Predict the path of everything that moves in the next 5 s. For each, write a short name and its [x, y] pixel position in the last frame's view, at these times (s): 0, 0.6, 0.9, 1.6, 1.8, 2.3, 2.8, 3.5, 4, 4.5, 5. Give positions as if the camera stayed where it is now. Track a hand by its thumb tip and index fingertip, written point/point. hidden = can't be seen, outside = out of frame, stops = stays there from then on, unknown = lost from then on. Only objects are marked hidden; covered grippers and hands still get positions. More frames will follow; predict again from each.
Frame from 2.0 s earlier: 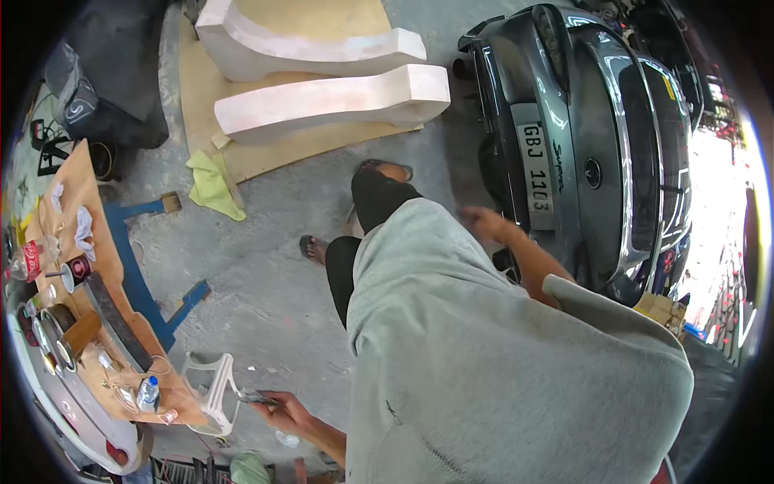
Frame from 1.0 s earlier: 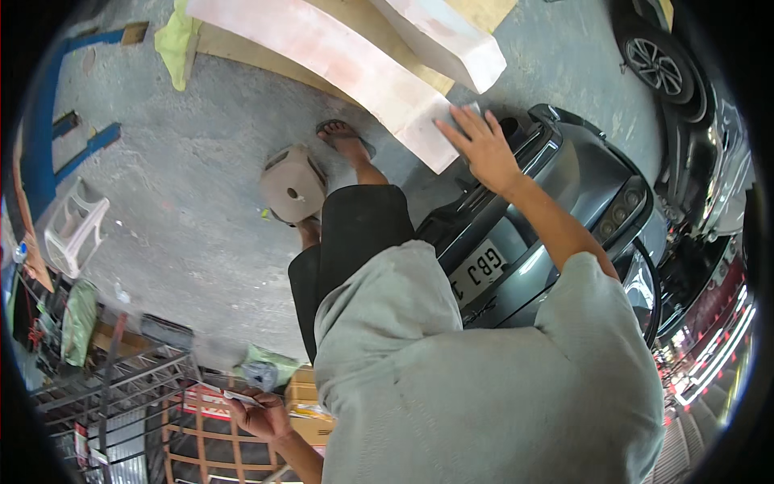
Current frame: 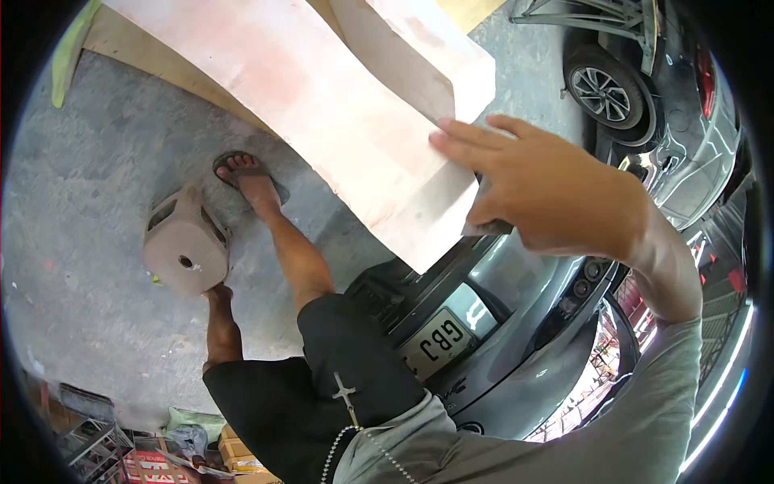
metal spreader with a dab of body filler: [184, 465] [219, 464] [224, 464] [220, 449] [236, 447] [232, 444] [236, 444] [241, 437] [234, 436] [237, 427] [243, 422]
plain gray metal spreader: [481, 208] [405, 126] [395, 174] [404, 195] [392, 181] [390, 177] [323, 45] [320, 86] [307, 73] [298, 58] [284, 44]
left hand: [195, 229]/[202, 196] [175, 386]/[176, 358] [203, 458]/[201, 440] [207, 453]/[205, 436] [212, 450]/[209, 430] [211, 446]/[209, 429] [222, 449]/[211, 428] [217, 440]/[220, 426] [215, 440]/[213, 423] [219, 431]/[217, 414] [222, 431]/[219, 408]
right hand: [507, 216]/[492, 226] [454, 118]/[388, 115] [427, 178]/[391, 183] [440, 229]/[384, 216] [431, 208]/[372, 192] [425, 200]/[369, 188] [387, 39]/[294, 37] [347, 103]/[299, 98] [333, 95]/[287, 95] [323, 85]/[278, 87] [308, 70]/[261, 58]

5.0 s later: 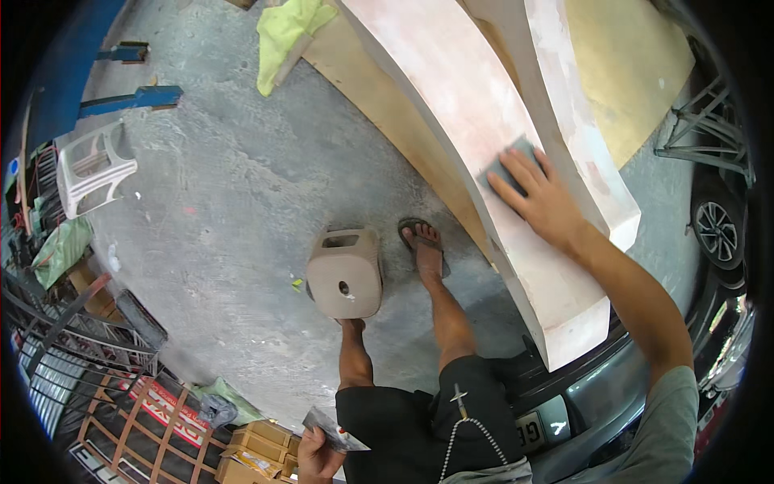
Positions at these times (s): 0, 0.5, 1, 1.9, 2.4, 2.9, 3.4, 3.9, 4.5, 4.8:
metal spreader with a dab of body filler: [334, 432] [331, 424] [215, 307] [223, 257] [199, 241] [225, 255] [213, 258] [212, 268] [249, 269] [250, 260]
plain gray metal spreader: [510, 169] [460, 92] outside [468, 87] outside [513, 177] outside [449, 58] [548, 209] [519, 202]
left hand: [311, 431]/[318, 413] [305, 422]/[316, 400] [194, 298]/[207, 286] [199, 247]/[215, 235] [180, 232]/[195, 224] [200, 246]/[219, 235] [192, 248]/[211, 233] [192, 258]/[211, 246] [220, 253]/[237, 248] [218, 247]/[239, 235]
right hand: [521, 196]/[493, 174] [468, 115]/[435, 91] [408, 12]/outside [480, 114]/[437, 83] outside [518, 206]/[481, 178] outside [458, 83]/[426, 62] [549, 210]/[559, 196] [518, 212]/[531, 204]

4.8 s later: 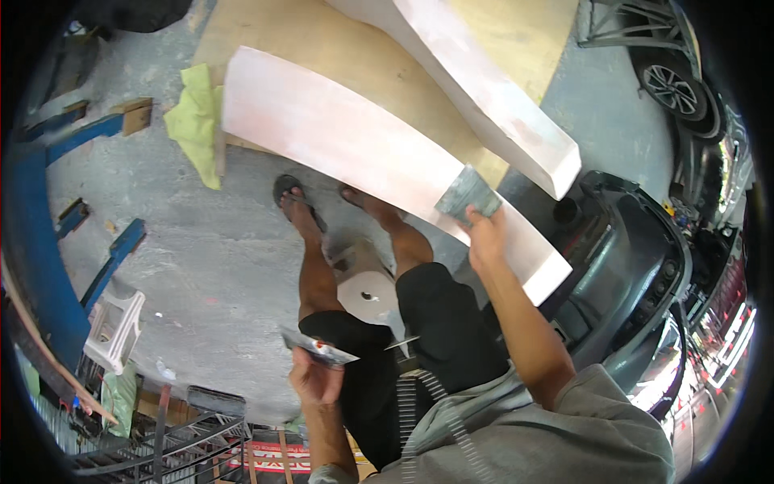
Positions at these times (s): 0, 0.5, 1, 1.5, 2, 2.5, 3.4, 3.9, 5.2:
metal spreader with a dab of body filler: [318, 348] [270, 328] [192, 344] [164, 342] [128, 314] [149, 306] [129, 286] [121, 277] [92, 263]
plain gray metal spreader: [468, 197] [248, 280] [183, 322] [153, 314] [132, 284] [157, 281] [140, 260] [133, 256] [101, 248]
yellow-green cloth: [196, 121] [196, 121] [199, 121] [137, 169] [433, 258] [481, 211] [410, 193] [176, 113] [428, 184]
left hand: [296, 354]/[301, 338] [243, 333]/[253, 307] [181, 354]/[186, 336] [148, 348]/[154, 329] [118, 320]/[121, 301] [129, 311]/[144, 282] [110, 281]/[123, 260] [105, 271]/[119, 253] [76, 259]/[94, 240]
right hand: [470, 209]/[478, 192] [251, 293]/[254, 270] [219, 141]/[236, 122] [162, 146]/[168, 131] [444, 275]/[463, 248] [443, 190]/[478, 180] [458, 190]/[487, 189] [152, 111]/[159, 73] [425, 201]/[444, 174]

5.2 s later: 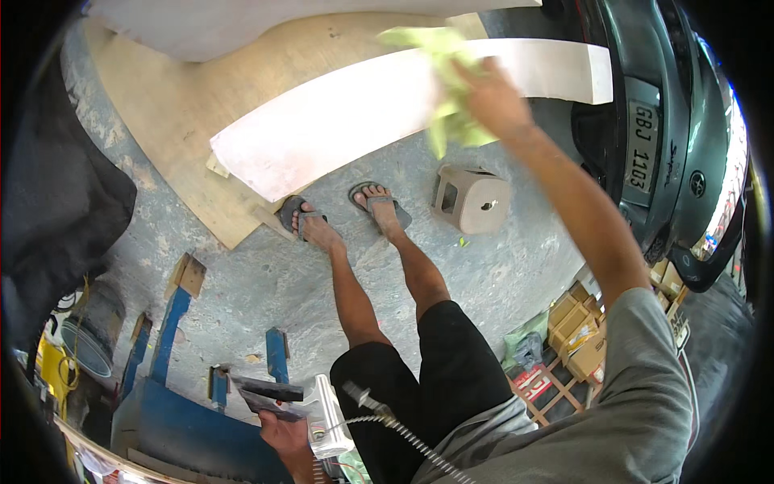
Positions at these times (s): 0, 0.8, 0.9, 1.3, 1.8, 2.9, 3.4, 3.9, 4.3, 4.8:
metal spreader with a dab of body filler: [272, 405] [259, 420] [282, 408] [275, 418] [295, 417] [282, 376] outside hidden hidden hidden
plain gray metal spreader: [269, 388] [251, 409] [277, 397] [269, 409] [289, 408] [260, 348] outside hidden hidden hidden
yellow-green cloth: [447, 82] [327, 104] [479, 84] [540, 86] [528, 88] [192, 237] outside stops
left hand: [258, 417]/[257, 390] [249, 425]/[241, 407] [266, 412]/[263, 395] [257, 417]/[257, 395] [274, 406]/[283, 391] [271, 401]/[260, 371] outside unknown
right hand: [457, 97]/[447, 64] [367, 152]/[322, 114] [496, 107]/[463, 77] [530, 94]/[526, 67] [541, 74]/[535, 59] [223, 253]/[197, 224] outside unknown

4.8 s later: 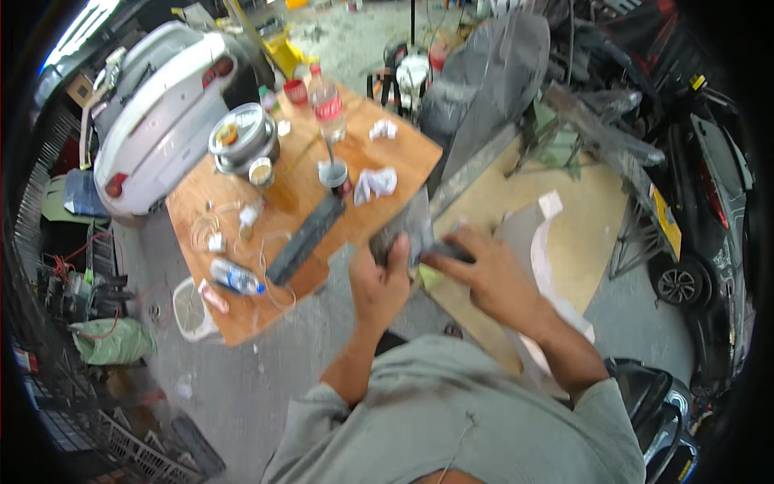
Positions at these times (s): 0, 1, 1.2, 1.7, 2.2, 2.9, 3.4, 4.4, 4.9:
metal spreader with a dab of body filler: [404, 232] [373, 283] [377, 288] [368, 297] [378, 307] [373, 306] [379, 294] [359, 330] [332, 322]
plain gray metal spreader: [447, 250] [465, 240] [439, 234] [424, 249] [452, 261] [444, 293] [426, 298] [411, 297] [391, 329]
left hand: [400, 234]/[390, 220] [367, 281]/[368, 272] [372, 286]/[373, 274] [365, 294]/[366, 282] [377, 305]/[377, 295] [368, 306]/[368, 290] [383, 305]/[373, 290] [350, 322]/[353, 310] [326, 318]/[331, 308]
right hand: [471, 277]/[430, 262] [484, 276]/[444, 268] [455, 291]/[421, 279] [456, 290]/[420, 273] [464, 310]/[434, 300] [452, 306]/[419, 295] [452, 322]/[404, 312] [431, 337]/[393, 336] [399, 328]/[367, 333]

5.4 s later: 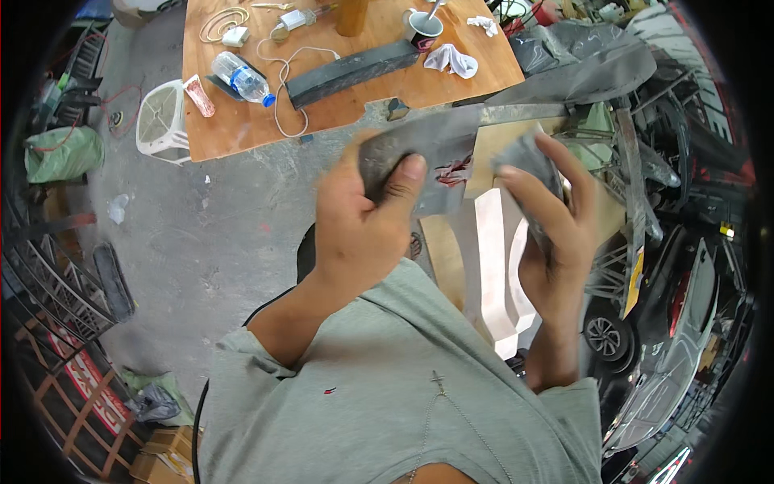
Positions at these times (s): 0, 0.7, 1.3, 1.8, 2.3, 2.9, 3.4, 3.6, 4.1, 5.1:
metal spreader with a dab of body filler: [421, 161] [398, 159] [419, 185] [438, 168] [431, 163] [380, 143] [360, 162] [373, 173] [380, 152] [392, 169]
plain gray metal spreader: [528, 179] [466, 173] [527, 182] [498, 224] [487, 177] [452, 234] [498, 156] [481, 144] [499, 172] hidden
left hand: [419, 161]/[412, 148] [390, 150]/[392, 136] [416, 172]/[413, 167] [427, 157]/[427, 148] [437, 171]/[424, 154] [371, 133]/[372, 121] [352, 151]/[357, 141] [366, 153]/[370, 146] [370, 137]/[376, 129] [375, 162]/[363, 146]
right hand: [519, 211]/[512, 165] [448, 206]/[443, 189] [507, 231]/[490, 209] [479, 214]/[489, 196] [492, 212]/[457, 175] [434, 242]/[440, 247] [479, 207]/[456, 176] [469, 203]/[441, 179] [489, 188]/[491, 162] [448, 242]/[407, 213]

